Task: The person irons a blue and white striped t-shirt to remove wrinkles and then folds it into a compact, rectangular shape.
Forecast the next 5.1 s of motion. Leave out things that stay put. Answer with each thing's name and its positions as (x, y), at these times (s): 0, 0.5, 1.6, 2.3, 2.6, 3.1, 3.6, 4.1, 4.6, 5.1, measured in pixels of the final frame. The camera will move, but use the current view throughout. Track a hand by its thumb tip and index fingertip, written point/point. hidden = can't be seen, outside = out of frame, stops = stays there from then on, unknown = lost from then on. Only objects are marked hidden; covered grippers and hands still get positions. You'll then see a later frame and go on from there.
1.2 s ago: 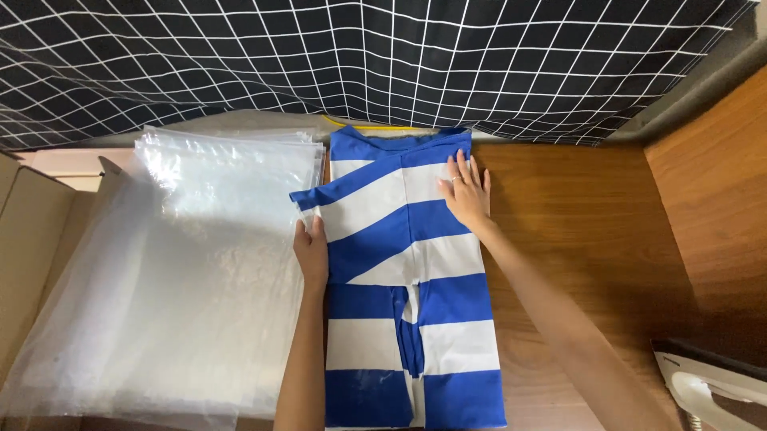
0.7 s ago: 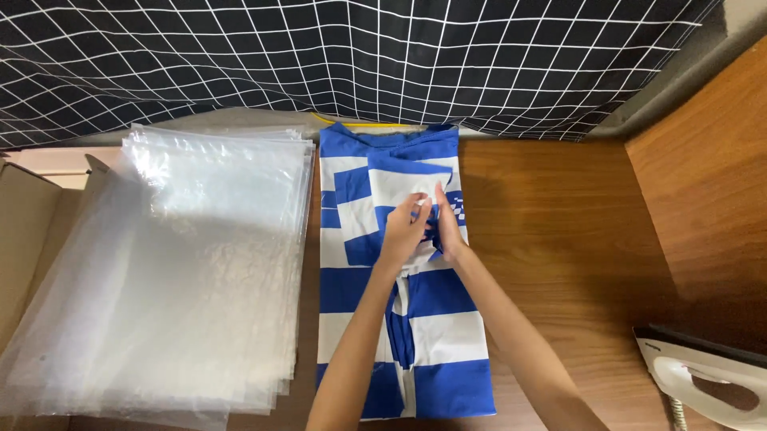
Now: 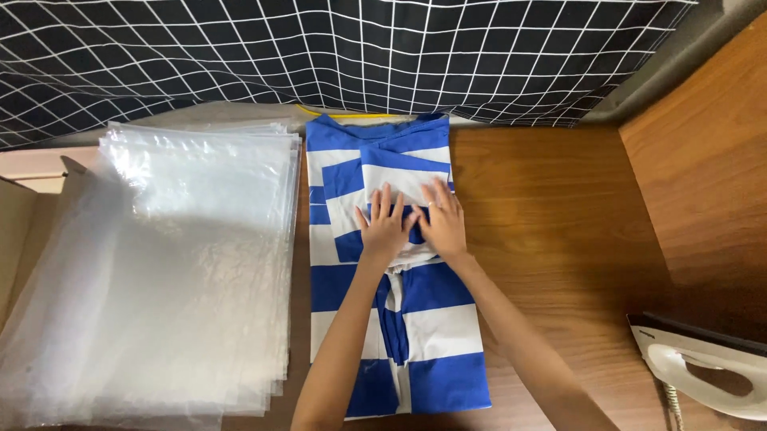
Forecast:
blue and white striped t-shirt: (391, 261) (393, 256) (394, 295) (413, 355) (417, 350) (409, 317) (403, 292) (402, 277) stops
left hand: (415, 215)/(402, 195) (399, 167)/(386, 145) (316, 386)/(333, 346) (333, 419)/(340, 402) (337, 389)/(347, 365) (325, 263)/(329, 241) (334, 241)/(328, 223) (321, 216)/(320, 225) (317, 217)/(317, 227) (394, 233)/(386, 213)
right hand: (414, 208)/(421, 185) (399, 230)/(414, 187) (478, 394)/(451, 373) (516, 399)/(501, 374) (511, 344)/(498, 319) (480, 249)/(468, 238) (446, 221)/(449, 219) (455, 205)/(463, 210) (463, 205)/(468, 205) (392, 236)/(391, 215)

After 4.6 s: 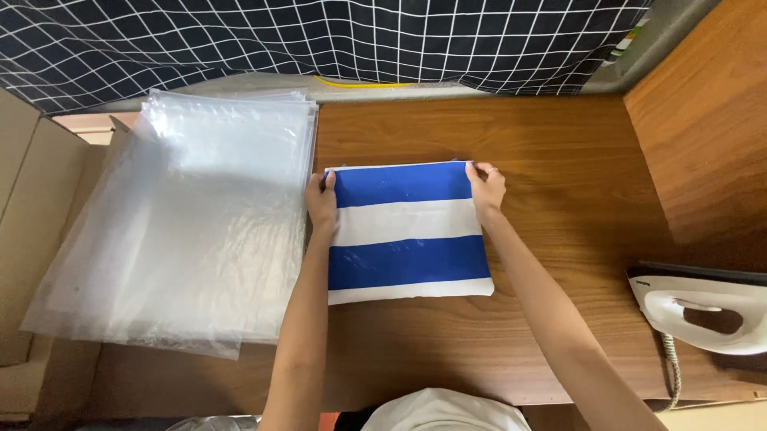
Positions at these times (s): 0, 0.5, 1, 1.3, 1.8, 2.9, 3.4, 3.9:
left hand: (330, 172)/(329, 182) (400, 186)/(393, 168) (356, 179)/(343, 157) (329, 182)/(318, 176) (328, 180)/(325, 184) (365, 206)/(356, 190) (344, 253)/(338, 231) (399, 253)/(397, 240)
right hand: (466, 164)/(472, 165) (397, 186)/(397, 167) (433, 179)/(449, 155) (464, 179)/(476, 181) (472, 181)/(480, 187) (439, 214)/(447, 191) (454, 248)/(457, 221) (402, 263)/(397, 241)

